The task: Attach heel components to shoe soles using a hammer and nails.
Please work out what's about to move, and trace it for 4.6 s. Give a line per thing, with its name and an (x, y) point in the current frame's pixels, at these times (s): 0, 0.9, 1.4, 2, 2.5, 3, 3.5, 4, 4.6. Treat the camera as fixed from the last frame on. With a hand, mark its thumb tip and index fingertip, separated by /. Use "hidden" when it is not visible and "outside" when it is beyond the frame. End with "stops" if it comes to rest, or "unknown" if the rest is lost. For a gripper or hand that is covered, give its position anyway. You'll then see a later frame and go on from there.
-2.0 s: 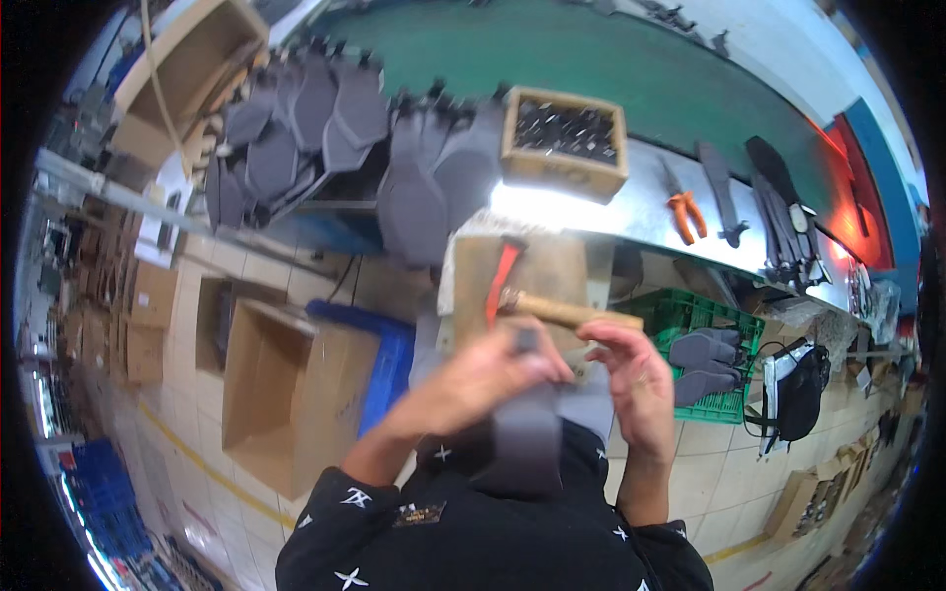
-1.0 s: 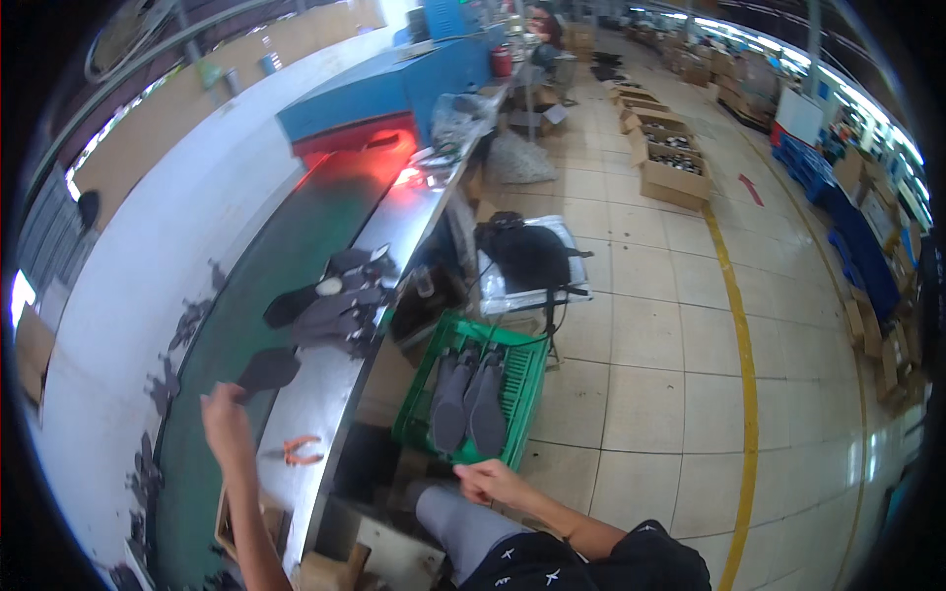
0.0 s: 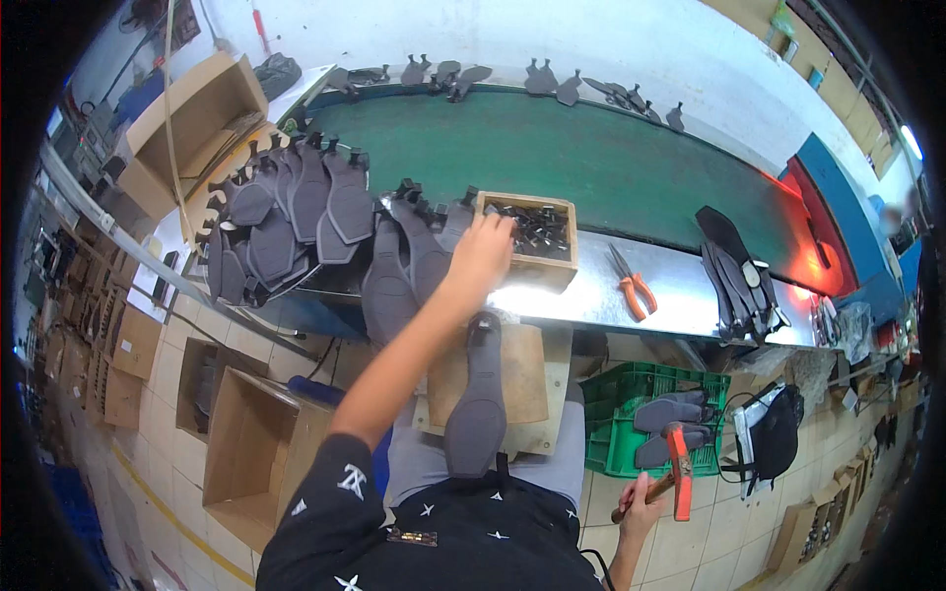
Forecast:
red-headed hammer with wooden handle: (668, 480) (665, 372) (633, 391) (526, 289) (480, 332) (522, 354) (586, 352) (555, 357) (501, 395)
gray heeled shoe sole: (479, 399) (479, 399) (479, 399) (484, 403) (486, 413) (487, 418) (487, 413) (489, 472) (476, 539)
small black heel tip: hidden (566, 392) (555, 427) (492, 328) (490, 330) (488, 333) (487, 335) (508, 410) (526, 490)
left hand: (509, 246)/(510, 228) (558, 407)/(553, 363) (530, 440)/(553, 392) (492, 338)/(489, 317) (486, 345)/(482, 327) (489, 346)/(490, 326) (490, 361)/(455, 288) (494, 426)/(501, 403) (516, 513)/(521, 515)
right hand: (640, 475)/(640, 491) (601, 397)/(594, 406) (549, 438)/(553, 411) (509, 332)/(512, 320) (503, 353)/(494, 330) (523, 397)/(530, 365) (555, 401)/(556, 365) (555, 394)/(559, 355) (538, 497)/(505, 480)

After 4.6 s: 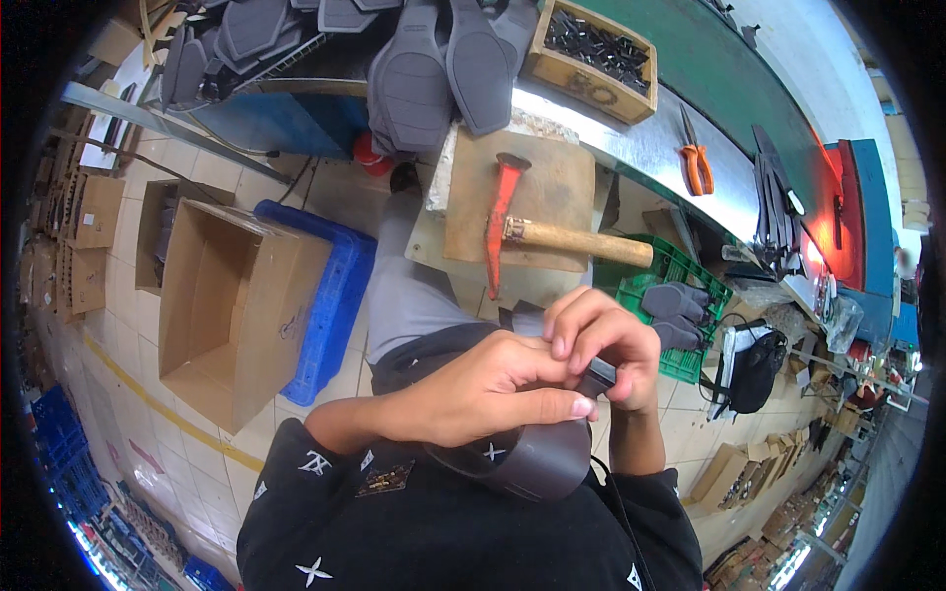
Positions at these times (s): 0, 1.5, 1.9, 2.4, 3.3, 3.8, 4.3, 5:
red-headed hammer with wooden handle: (540, 233) (540, 233) (540, 233) (540, 233) (664, 399) (721, 338) (764, 266) (690, 232)
gray heeled shoe sole: (532, 451) (540, 6) stops
gray heeled shoe sole: (773, 165) (773, 165) (784, 194) (641, 124) (517, 245) stops
small black heel tip: hidden hidden hidden hidden hidden (677, 63) (683, 271) (610, 246)
left hand: (583, 410)/(574, 407) (452, 24)/outside (531, 37)/outside (699, 103)/(762, 24) (622, 51)/(616, 39) (665, 63)/(677, 60) (624, 290)/(678, 292) (588, 243)/(608, 225)
right hand: (628, 395)/(569, 358) (797, 256)/(792, 245) (791, 185)/(793, 182) (786, 256)/(764, 258) (634, 377)/(627, 387) (692, 325)/(684, 319) (678, 288)/(680, 257) (617, 258)/(611, 237)

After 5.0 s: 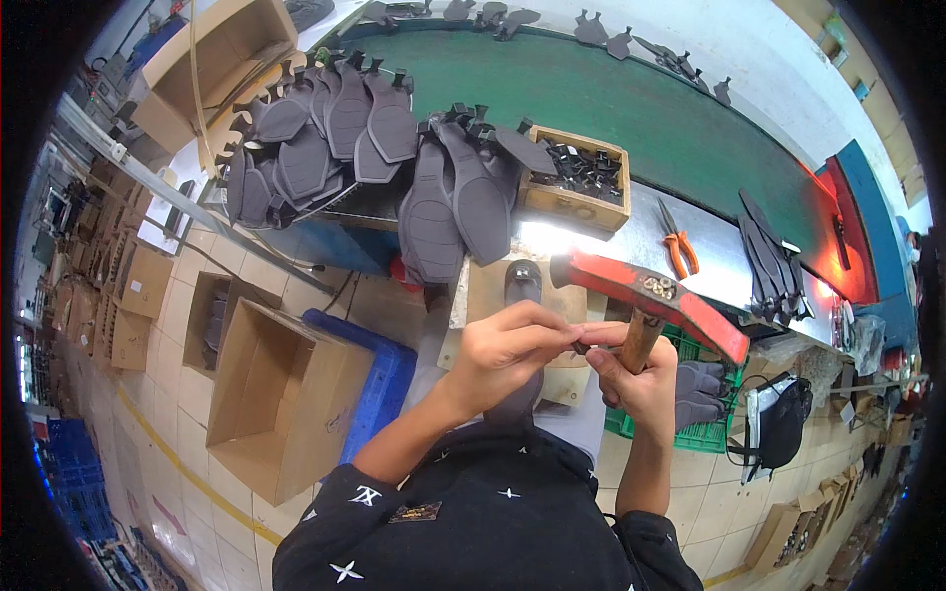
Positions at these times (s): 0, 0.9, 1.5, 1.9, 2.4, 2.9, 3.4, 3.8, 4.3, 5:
red-headed hammer with wooden handle: (645, 322) (562, 256) (573, 247) (548, 279) (571, 311) (673, 354) (645, 313) (542, 332) stops
gray heeled shoe sole: (516, 369) (524, 369) (523, 374) (520, 375) (522, 371) (522, 371) (524, 370) (531, 500) (545, 527) (565, 526)
small black heel tip: (579, 346) (530, 282) (534, 284) (534, 285) (533, 285) (532, 286) (533, 299) (552, 431) (578, 468) (591, 468)
left hand: (564, 346)/(575, 331) (533, 301)/(533, 276) (537, 302)/(528, 281) (535, 304)/(536, 283) (530, 302)/(535, 283) (535, 319)/(499, 233) (528, 321)/(530, 306) (543, 466)/(545, 457) (575, 490)/(586, 511) (588, 487)/(589, 514)
right hand: (587, 354)/(583, 339) (539, 292)/(539, 274) (546, 288)/(546, 276) (548, 297)/(553, 282) (574, 362)/(585, 316) (629, 384)/(645, 343) (630, 363)/(637, 334) (581, 353)/(568, 319) (617, 471)/(551, 466) (625, 449)/(572, 471)

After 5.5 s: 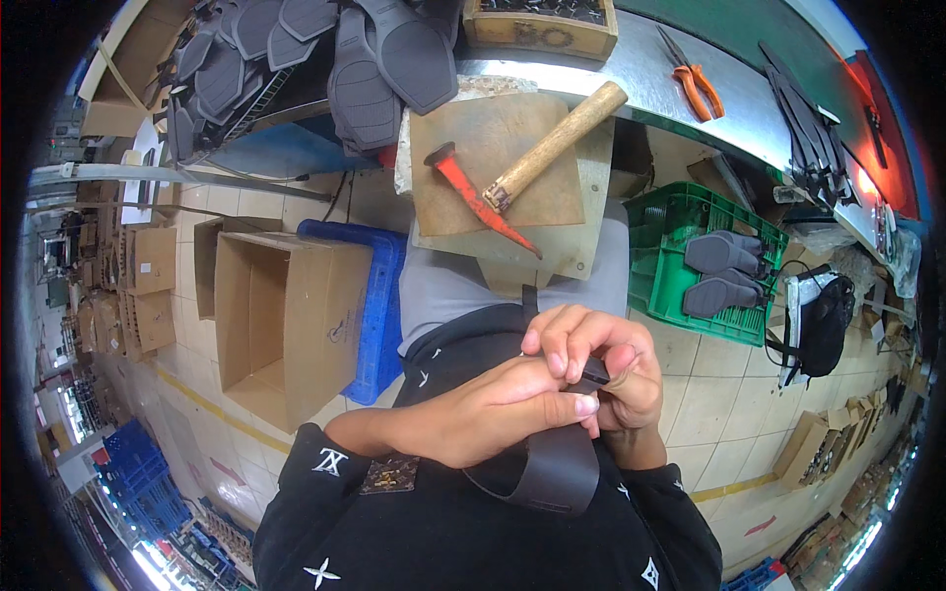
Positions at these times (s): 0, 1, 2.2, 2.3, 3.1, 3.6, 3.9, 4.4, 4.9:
gray heeled shoe sole: (557, 458) (459, 35) outside outside (242, 11) (279, 41) hidden hidden hidden
gray heeled shoe sole: hidden hidden hidden hidden hidden hidden hidden (802, 68) (768, 75)
gray heeled shoe sole: hidden hidden hidden hidden hidden hidden hidden (855, 130) (831, 150)
bunch of gray heeled soles: (387, 71) (420, 76) outside outside (223, 52) (245, 60) (238, 49) (275, 24) (275, 24)
left hand: (589, 403)/(588, 434) (401, 57)/(345, 87) outside outside (183, 78)/(148, 116) (188, 51)/(171, 79) (185, 66)/(158, 84) outside (732, 47)/(745, 42)
right hand: (650, 353)/(565, 374) outside outside outside outside (279, 8)/(292, 13) (273, 22)/outside (835, 139)/(842, 153) (831, 181)/(833, 189)

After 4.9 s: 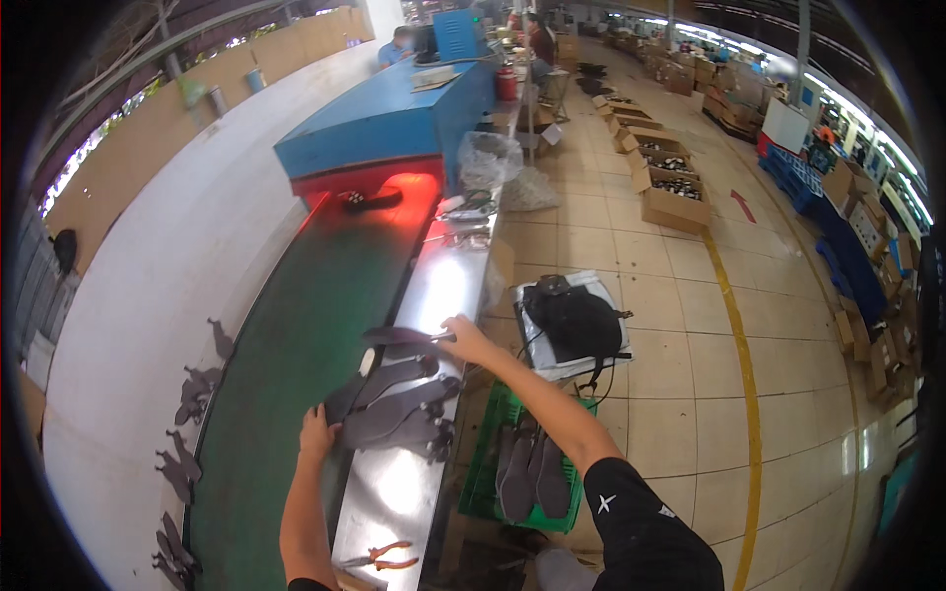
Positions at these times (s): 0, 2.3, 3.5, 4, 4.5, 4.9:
red-headed hammer with wooden handle: hidden outside (579, 576) (588, 561) (556, 522) (529, 543)
gray heeled shoe sole: (347, 396) outside outside stops
gray heeled shoe sole: (405, 338) (424, 327) stops
left hand: (328, 422)/(319, 403) outside outside outside outside/(327, 590) outside
right hand: (435, 343)/(443, 331) outside/(488, 583) (573, 590)/(575, 589) (579, 573)/(580, 575) (539, 532)/(541, 534) (513, 555)/(510, 553)

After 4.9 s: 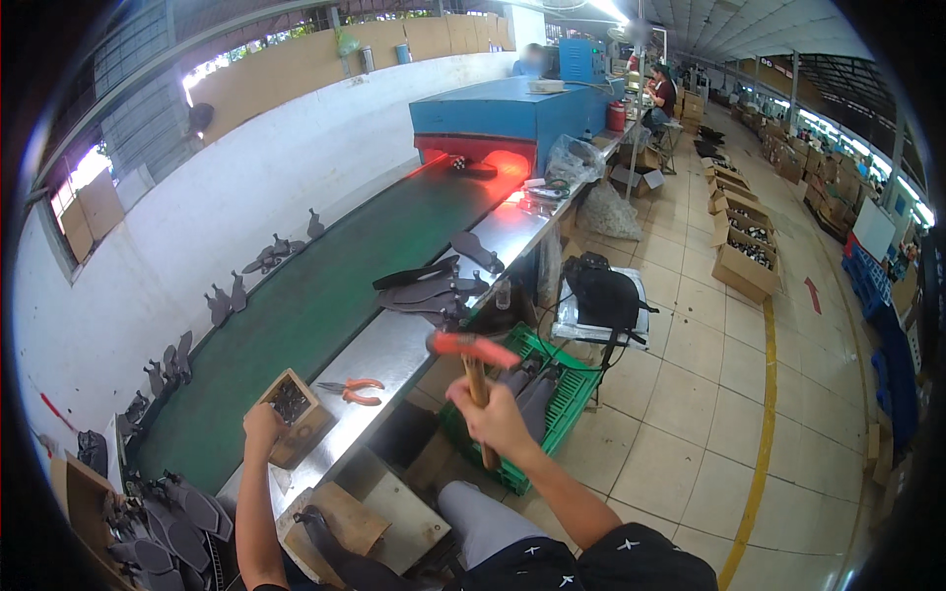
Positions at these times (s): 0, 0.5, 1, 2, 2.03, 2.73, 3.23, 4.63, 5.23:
red-headed hammer with wooden handle: (475, 372) (462, 410) (381, 440) (317, 485) (317, 488) (325, 507) (328, 515) (353, 527) (353, 527)
gray heeled shoe sole: (340, 556) (340, 556) (340, 556) (371, 553) (371, 554) (371, 557) (377, 554) (420, 589) (431, 585)
small black heel tip: hidden (305, 391) (318, 498) (313, 515) (313, 516) (315, 517) (319, 517) (363, 524) (416, 522)
left hand: (284, 431)/(280, 426) (297, 400)/(288, 399) (330, 511)/(298, 492) (322, 522)/(312, 513) (323, 523)/(312, 514) (320, 527)/(316, 515) (335, 529)/(283, 507) (372, 540)/(390, 538) (406, 549)/(431, 548)
right hand: (457, 393)/(456, 398) (436, 431)/(426, 420) (338, 495)/(328, 486) (314, 515)/(308, 506) (314, 515)/(307, 506) (333, 536)/(313, 516) (318, 552)/(289, 528) (336, 515)/(330, 522) (375, 535)/(371, 558)

